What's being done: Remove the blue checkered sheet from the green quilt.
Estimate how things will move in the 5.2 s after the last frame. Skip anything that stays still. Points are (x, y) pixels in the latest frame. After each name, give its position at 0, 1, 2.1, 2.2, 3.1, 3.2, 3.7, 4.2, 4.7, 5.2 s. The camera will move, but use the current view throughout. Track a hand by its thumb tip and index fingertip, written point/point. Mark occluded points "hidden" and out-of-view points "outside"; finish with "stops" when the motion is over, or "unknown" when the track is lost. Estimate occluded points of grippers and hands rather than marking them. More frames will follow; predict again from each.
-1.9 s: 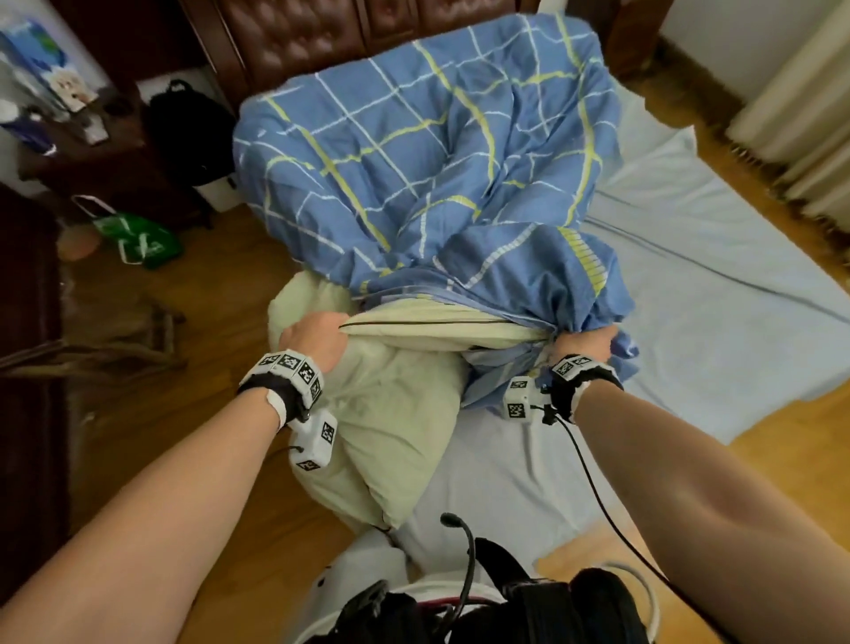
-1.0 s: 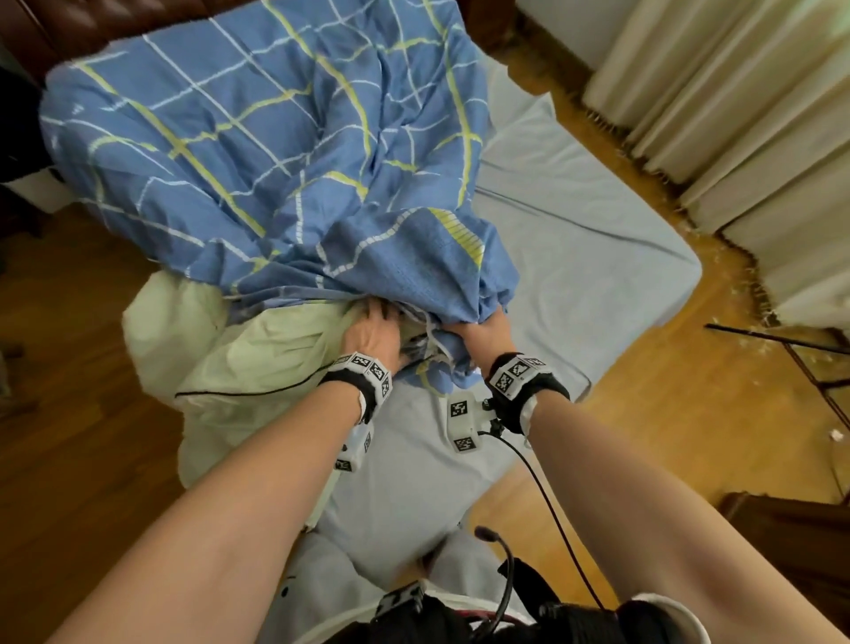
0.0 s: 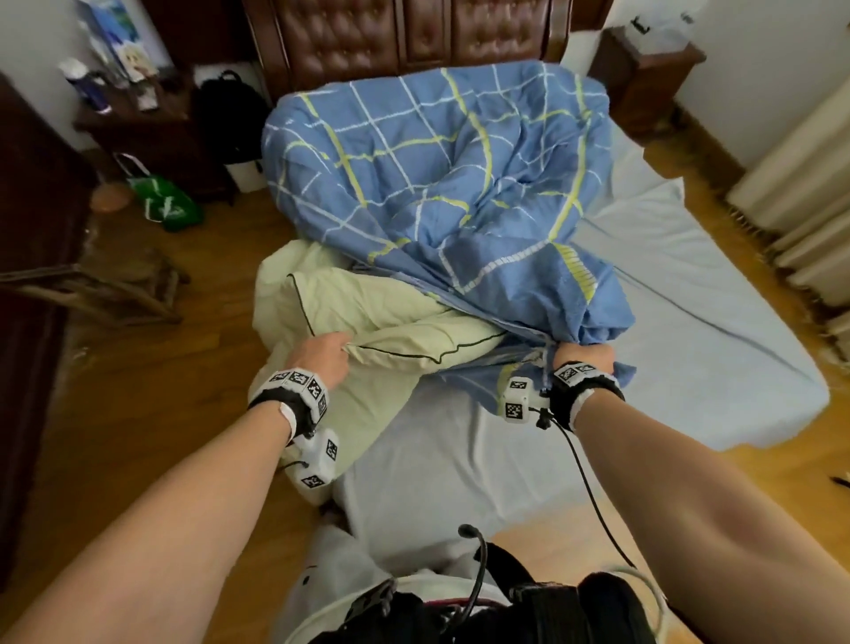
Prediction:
blue checkered duvet cover: (458, 193) (502, 210) (535, 261) (540, 259) (523, 247) (523, 247) (491, 277) (498, 268) (525, 219) (561, 197)
light green quilt: (352, 332) (368, 360) (402, 462) (391, 451) (391, 451) (391, 451) (389, 463) (395, 453) (435, 418) (510, 413)
left hand: (338, 350)/(349, 344) (463, 446)/(458, 455) outside/(537, 621) (578, 587)/(557, 565) (597, 457)/(576, 448) (577, 477)/(554, 468) (543, 473)/(497, 455) (522, 457)/(499, 429) (574, 412)/(559, 392) (672, 460)/(648, 431)
right hand: (558, 346)/(559, 345) (607, 363)/(600, 341) (628, 498)/(613, 440) (653, 484)/(632, 434) (665, 368)/(656, 357) (623, 381)/(615, 361) (529, 410)/(543, 371) (560, 366)/(554, 351) (580, 386)/(582, 372) (646, 328)/(633, 330)

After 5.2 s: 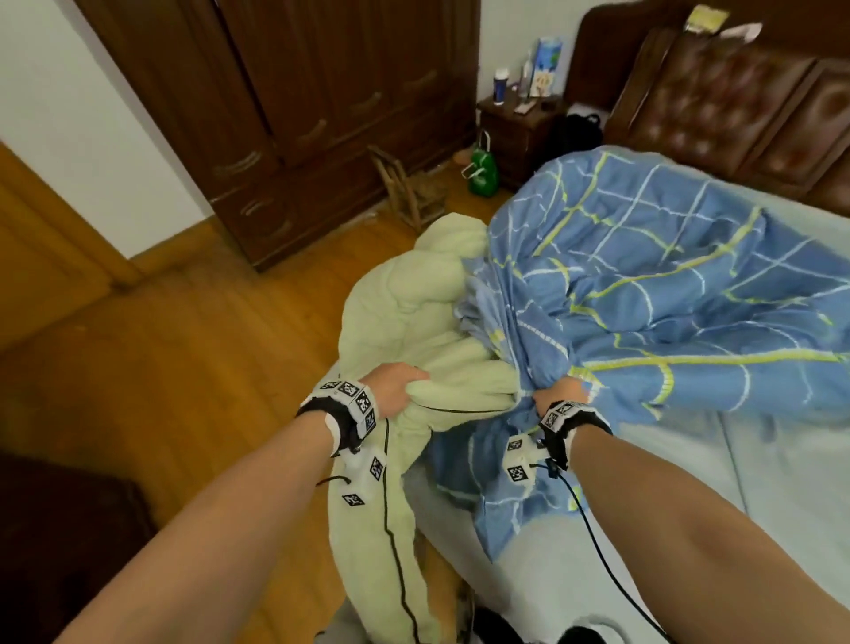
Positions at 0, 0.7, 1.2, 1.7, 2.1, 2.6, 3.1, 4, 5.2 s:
blue checkered duvet cover: (644, 285) (572, 294) (569, 286) (574, 291) (575, 289) (597, 293) (584, 300) (564, 286) (562, 317)
light green quilt: (412, 339) (386, 350) (383, 346) (382, 344) (398, 331) (401, 327) (384, 370) (392, 332) (389, 366)
left hand: (404, 394)/(425, 385) (325, 405)/(342, 409) (353, 417)/(358, 397) (345, 396)/(341, 392) (442, 434)/(447, 387) (447, 372)/(451, 379) (316, 389)/(323, 399) (466, 413)/(458, 362) (328, 367)/(338, 367)
right hand: (542, 384)/(541, 385) (465, 406)/(482, 417) (438, 403)/(452, 401) (471, 400)/(480, 405) (476, 386)/(484, 371) (533, 413)/(538, 408) (521, 395)/(538, 388) (517, 359)/(518, 355) (536, 398)/(546, 400)

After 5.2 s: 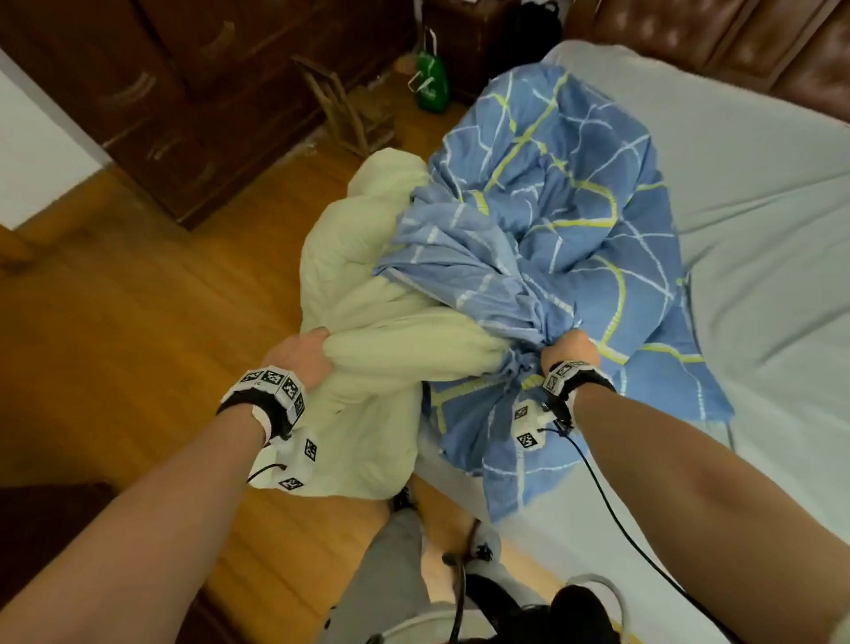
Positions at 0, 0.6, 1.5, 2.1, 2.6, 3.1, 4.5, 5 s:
blue checkered duvet cover: (558, 252) (510, 225) (551, 215) (551, 215) (551, 215) (551, 215) (528, 222) (525, 243)
light green quilt: (372, 325) (358, 304) (371, 335) (371, 335) (371, 335) (371, 335) (364, 319) (352, 328)
left hand: (319, 353)/(329, 349) (454, 365)/(446, 328) (327, 303)/(323, 295) outside outside (139, 31)/(152, 37) (425, 127)/(447, 136) (456, 166)/(474, 165)
right hand: (552, 351)/(562, 351) (505, 332)/(519, 332) (419, 301)/(427, 292) (85, 230)/(91, 230) (87, 136)/(102, 146) (214, 61)/(219, 73) (417, 148)/(410, 186) (402, 176)/(408, 182)

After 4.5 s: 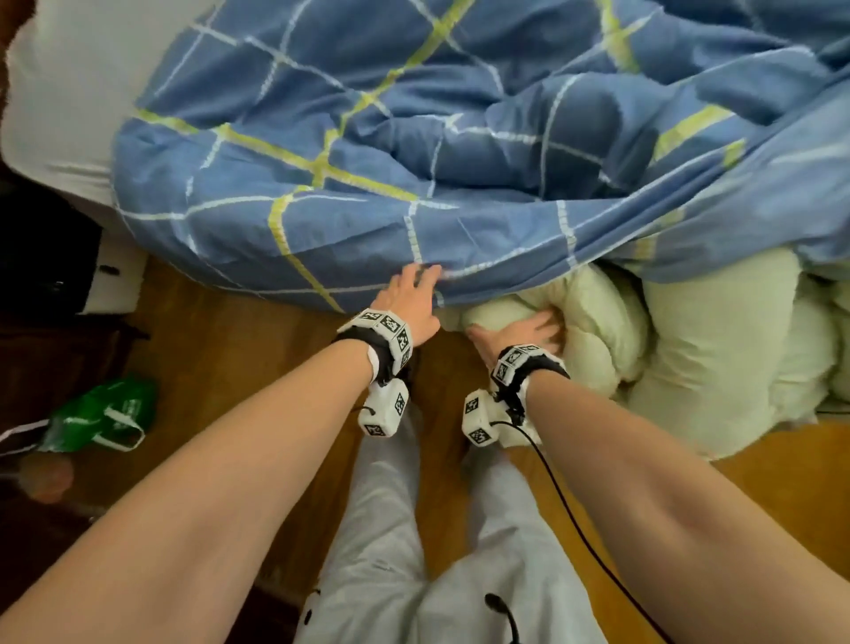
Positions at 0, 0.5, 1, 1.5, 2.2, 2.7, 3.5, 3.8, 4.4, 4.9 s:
blue checkered duvet cover: (478, 139) (473, 159) (499, 84) (445, 89) outside (482, 31) outside outside (522, 25) (506, 42)
light green quilt: (691, 345) (707, 358) (672, 325) (670, 333) (636, 306) (665, 306) (730, 304) (719, 296) (685, 325) (696, 322)
left hand: (433, 317)/(434, 270) (476, 245)/(460, 217) (520, 278)/(490, 177) (561, 266)/(515, 173) outside (511, 56)/outside outside outside (543, 29)/outside (667, 154)/(560, 154)
right hand: (465, 326)/(553, 314) (566, 325)/(560, 316) outside outside outside outside (746, 26)/outside outside outside outside

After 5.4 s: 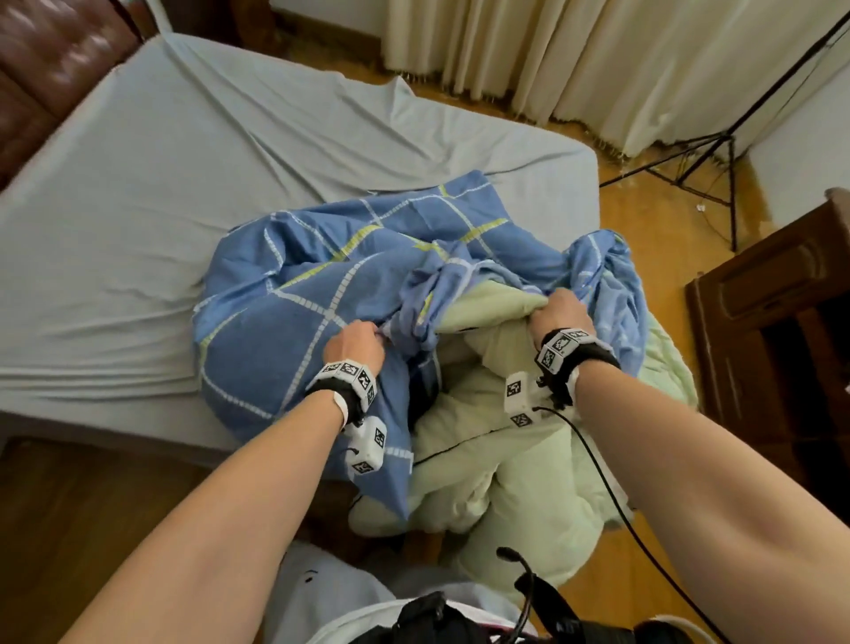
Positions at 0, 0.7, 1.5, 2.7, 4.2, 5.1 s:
blue checkered duvet cover: (372, 279) (438, 253) (290, 237) (384, 220) (301, 235) (444, 227)
light green quilt: (525, 445) (483, 429) (399, 401) (469, 404) (434, 410) (529, 418)
left hand: (377, 333)/(377, 338) (214, 244)/(217, 257) (92, 198)/(95, 212) (289, 269)/(274, 268) (332, 341)/(330, 337) (273, 324)/(296, 323)
right hand: (542, 311)/(547, 310) (389, 310)/(386, 296) (391, 262)/(404, 269) (405, 252)/(404, 251) (451, 239)/(448, 229) (354, 304)/(340, 272)

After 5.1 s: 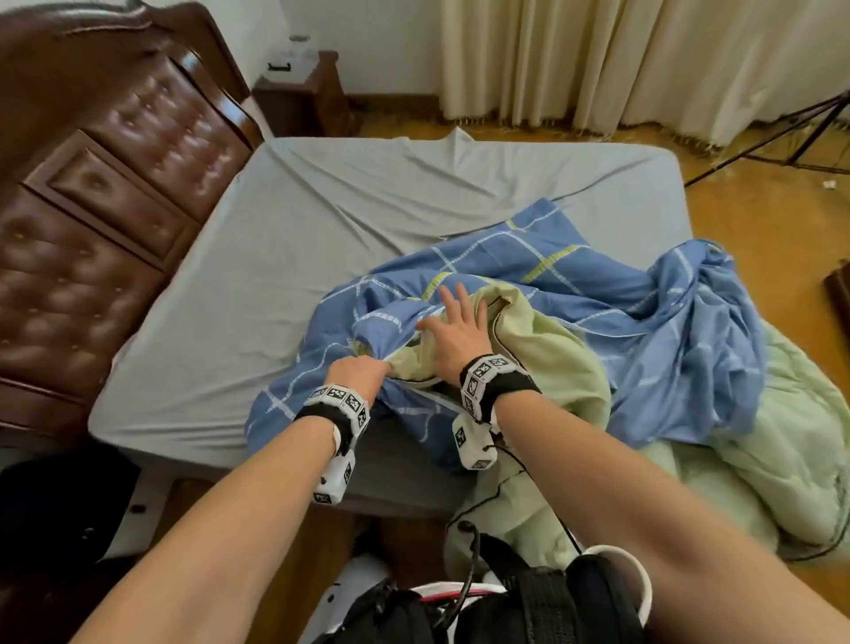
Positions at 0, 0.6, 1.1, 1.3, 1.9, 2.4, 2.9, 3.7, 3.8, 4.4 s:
blue checkered duvet cover: (511, 272) (427, 278) (419, 295) (431, 298) (416, 320) (362, 326) (328, 331) (349, 325) (353, 324) (414, 312)
light green quilt: (624, 458) (544, 445) (531, 428) (519, 423) (532, 436) (492, 446) (481, 430) (499, 442) (510, 434) (558, 445)
left hand: (368, 378)/(386, 374) (359, 387)/(373, 321) (319, 383)/(305, 391) (269, 400)/(255, 411) (142, 466)/(137, 464) (234, 400)/(243, 393) (179, 414)/(179, 399) (182, 406)/(188, 403) (210, 397)/(218, 377) (304, 344)/(296, 358)
right hand: (435, 354)/(419, 326) (409, 330)/(411, 333) (411, 337)/(415, 343) (397, 349)/(394, 350) (455, 324)/(454, 324) (418, 326)/(430, 329) (398, 332)/(411, 333) (440, 347)/(447, 344) (441, 345)/(450, 344) (464, 344)/(470, 350)

